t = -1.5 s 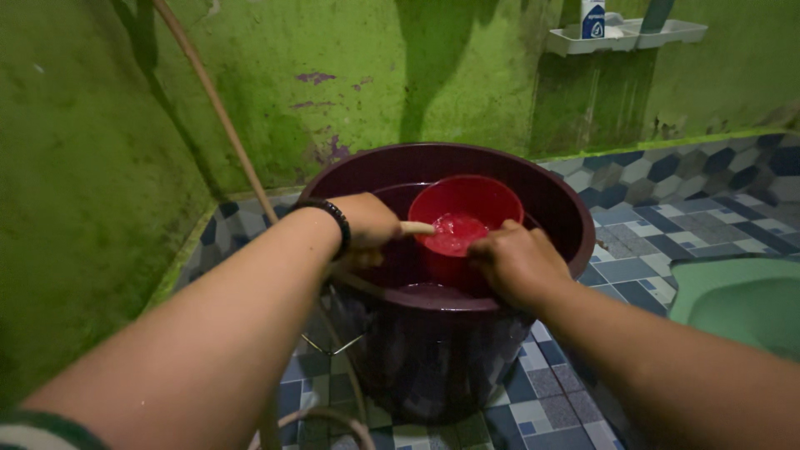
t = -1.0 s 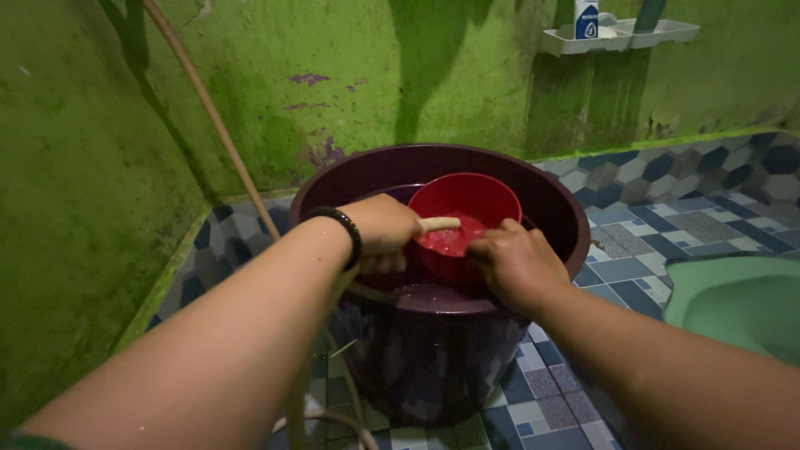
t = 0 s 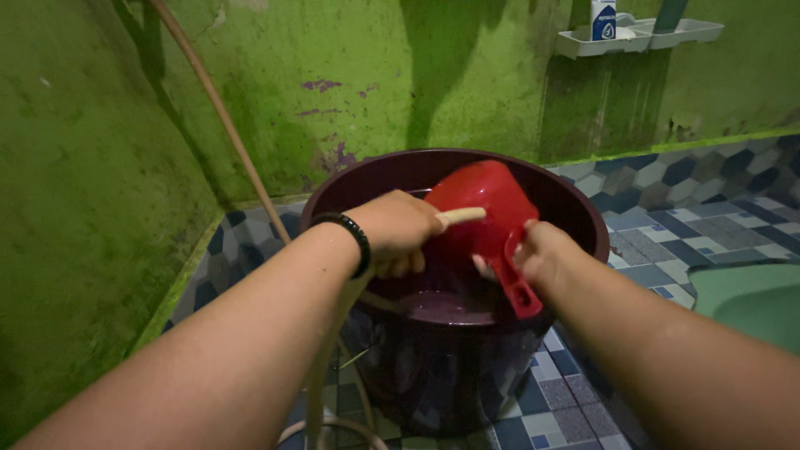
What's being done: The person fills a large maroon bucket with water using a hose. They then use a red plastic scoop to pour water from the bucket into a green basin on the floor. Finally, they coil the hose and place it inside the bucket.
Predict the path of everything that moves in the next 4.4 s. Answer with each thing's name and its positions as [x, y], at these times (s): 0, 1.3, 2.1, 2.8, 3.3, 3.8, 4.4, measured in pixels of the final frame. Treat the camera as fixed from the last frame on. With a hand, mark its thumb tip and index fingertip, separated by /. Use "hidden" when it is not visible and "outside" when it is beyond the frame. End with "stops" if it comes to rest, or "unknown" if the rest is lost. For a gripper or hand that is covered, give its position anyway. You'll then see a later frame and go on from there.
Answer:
red plastic scoop: [485, 215] [491, 219] [482, 225] [496, 244] [493, 264] [482, 268] [476, 272]
beige water hose: [455, 217] [460, 221] [426, 199] [477, 223] [448, 201] [445, 197] [467, 223]
left hand: [437, 224]/[449, 228] [446, 230]/[461, 229] [420, 219]/[434, 205] [454, 232]/[473, 232] [438, 211]/[446, 218] [436, 210]/[445, 217] [459, 237]/[458, 237]
right hand: [525, 218]/[503, 215] [526, 221]/[509, 220] [534, 227]/[522, 227] [539, 226]/[529, 220] [528, 234]/[517, 228] [528, 230]/[516, 226] [526, 229]/[520, 221]

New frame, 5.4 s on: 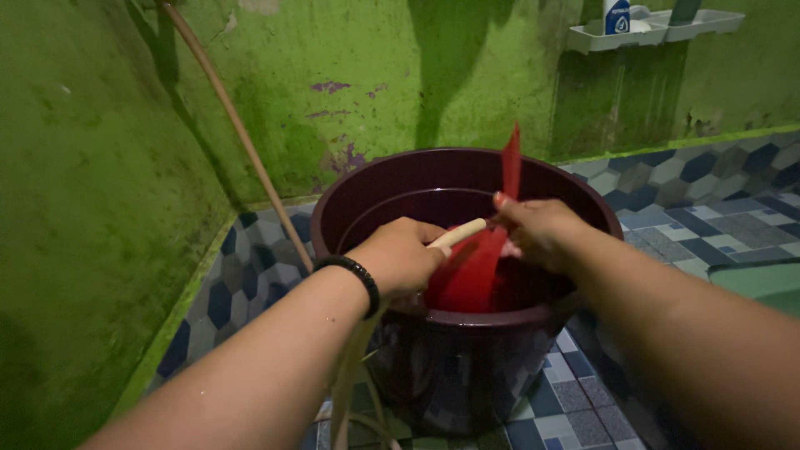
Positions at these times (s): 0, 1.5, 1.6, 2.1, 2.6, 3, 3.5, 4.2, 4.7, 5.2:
red plastic scoop: [471, 269] [477, 273] [477, 276] [481, 275] [495, 269] [489, 278] [473, 246] [468, 237] [473, 220] [501, 241]
beige water hose: [455, 235] [478, 223] [480, 225] [478, 231] [473, 241] [479, 237] [456, 240] [449, 232] [467, 230] [476, 242]
left hand: [448, 251]/[457, 241] [474, 238]/[479, 231] [475, 240]/[482, 233] [472, 245]/[477, 238] [468, 255]/[473, 247] [469, 252]/[477, 246] [451, 255]/[452, 246] [444, 246]/[447, 241] [464, 246]/[463, 239] [468, 257]/[467, 263]
right hand: [495, 205]/[493, 219] [516, 228]/[507, 221] [519, 223]/[509, 223] [520, 228]/[510, 226] [569, 190]/[539, 217] [508, 229]/[504, 233] [541, 203]/[532, 217] [554, 217]/[527, 235] [558, 217]/[558, 208] [552, 217]/[565, 204]

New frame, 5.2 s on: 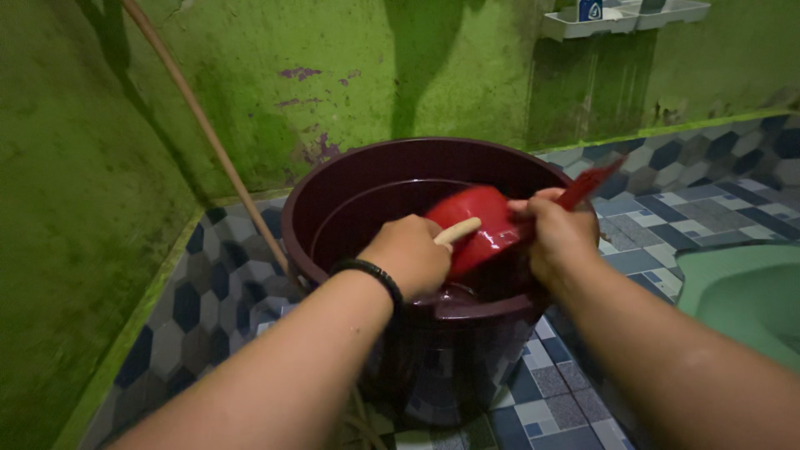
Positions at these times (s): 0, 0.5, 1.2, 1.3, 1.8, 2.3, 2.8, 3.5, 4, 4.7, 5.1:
red plastic scoop: [480, 230] [503, 257] [501, 242] [500, 241] [501, 247] [507, 252] [508, 248] [494, 229] [471, 205] [487, 231] [480, 236]
beige water hose: [455, 231] [465, 260] [465, 250] [465, 251] [464, 252] [471, 252] [470, 247] [441, 229] [456, 236] [439, 202] [427, 211]
left hand: [447, 247]/[446, 253] [459, 275]/[460, 269] [459, 269]/[462, 260] [459, 266]/[462, 259] [459, 269]/[463, 261] [465, 268]/[471, 257] [464, 261]/[469, 253] [439, 244]/[439, 238] [448, 248]/[446, 243] [429, 213]/[428, 212] [413, 221]/[410, 230]
right hand: [530, 205]/[542, 191] [529, 219]/[537, 215] [528, 207]/[521, 210] [527, 207]/[520, 211] [521, 227]/[536, 203] [536, 209]/[532, 216] [540, 209]/[529, 212] [566, 208]/[541, 215] [563, 201]/[514, 201] [532, 217]/[537, 192] [536, 203]/[526, 206]

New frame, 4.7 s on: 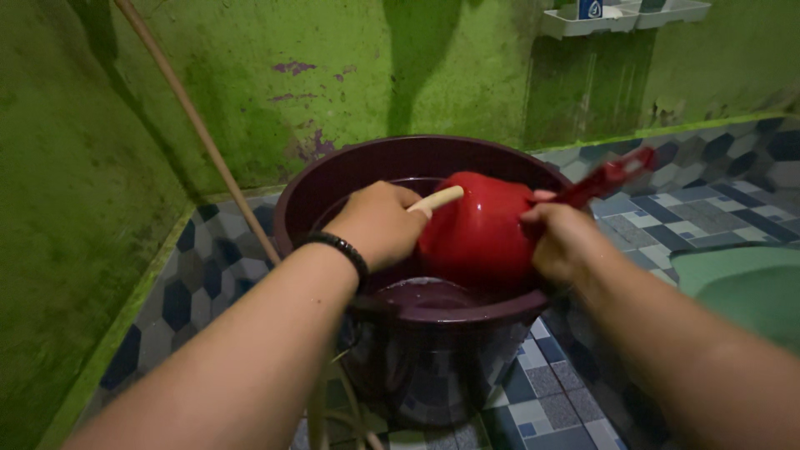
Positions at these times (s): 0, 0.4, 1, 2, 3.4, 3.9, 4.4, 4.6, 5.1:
red plastic scoop: [482, 230] [476, 234] [475, 238] [515, 223] [507, 182] [702, 155] outside outside outside
beige water hose: [435, 200] [424, 209] [416, 194] [459, 239] [420, 245] [505, 361] [534, 375] [533, 377] [531, 382]
left hand: [425, 211]/[424, 210] [409, 219]/[405, 228] [391, 236]/[420, 198] [447, 252]/[445, 246] [415, 260]/[413, 263] [562, 279]/[563, 244] [640, 329]/[642, 328] [660, 340]/[677, 338] [609, 299]/[607, 288]
right hand: [528, 216]/[534, 191] [532, 202]/[523, 205] [504, 202]/[495, 179] [598, 192]/[568, 205] [504, 195]/[498, 163] [723, 186]/[727, 140] outside outside outside

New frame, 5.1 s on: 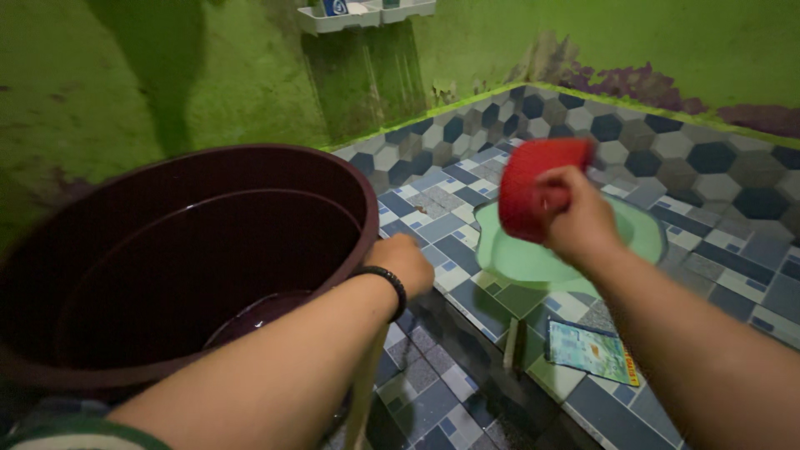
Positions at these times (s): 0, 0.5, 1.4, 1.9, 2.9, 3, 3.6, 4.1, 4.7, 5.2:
red plastic scoop: [538, 188] [490, 249] [489, 266] [481, 264] stops
beige water hose: [369, 369] [354, 346] [422, 270] [358, 403] [241, 283] [245, 276] [180, 279] [195, 319] [243, 355] [317, 362]
large maroon bucket: [206, 300] [206, 300] [206, 300] [206, 300] [206, 300] [206, 300] [239, 305] [208, 309] [230, 388] [276, 403]
left hand: [416, 267]/[417, 257] [392, 230]/[393, 209] [421, 274]/[434, 263] [401, 239]/[408, 223] [199, 290]/[195, 290] [193, 280]/[194, 278] [39, 329]/[21, 329] [31, 210]/[35, 204] [101, 246]/[99, 203] [276, 439]/[275, 380]
right hand: [539, 198]/[541, 176] [482, 294]/[477, 267] [486, 312]/[473, 305] [404, 215]/[413, 225] [259, 287]/[248, 279] [257, 286]/[249, 273] [149, 332]/[198, 258] [183, 348]/[195, 292] [207, 215]/[210, 240] [300, 193]/[292, 219]

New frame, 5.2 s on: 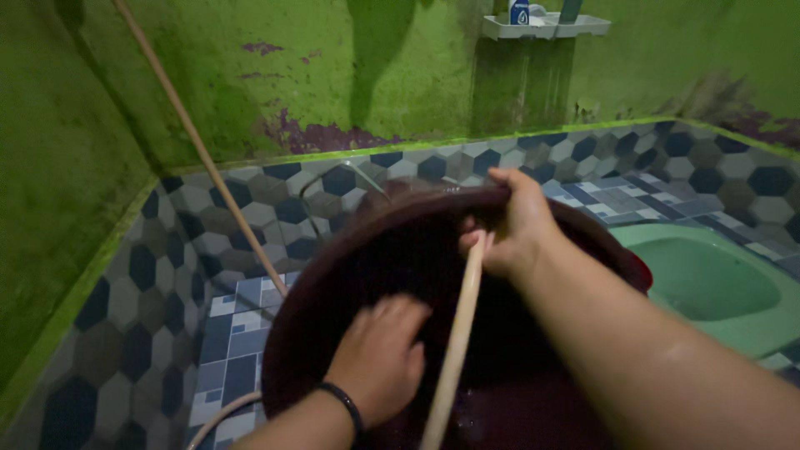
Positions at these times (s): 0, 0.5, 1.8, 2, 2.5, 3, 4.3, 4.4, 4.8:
beige water hose: [465, 306] [461, 345] [475, 385] [474, 405] [488, 363] [487, 319] [441, 304] [439, 299] [396, 247]
large maroon bucket: [444, 319] [434, 294] [425, 237] [422, 235] [424, 272] [426, 318] [403, 263] stops
left hand: [425, 350]/[431, 308] [373, 236]/[400, 256] [378, 292]/[397, 267] [375, 310]/[396, 284] [384, 254]/[412, 254] [314, 311]/[302, 303] outside/[445, 432] [440, 447]/[436, 446] [371, 308]/[377, 300]
right hand: [491, 169]/[476, 188] [466, 229]/[450, 241] [475, 285]/[454, 277] [478, 313]/[463, 299] [483, 245]/[463, 247] [455, 181]/[435, 207] [443, 219]/[431, 221] [443, 219]/[431, 220] [429, 240]/[432, 183]

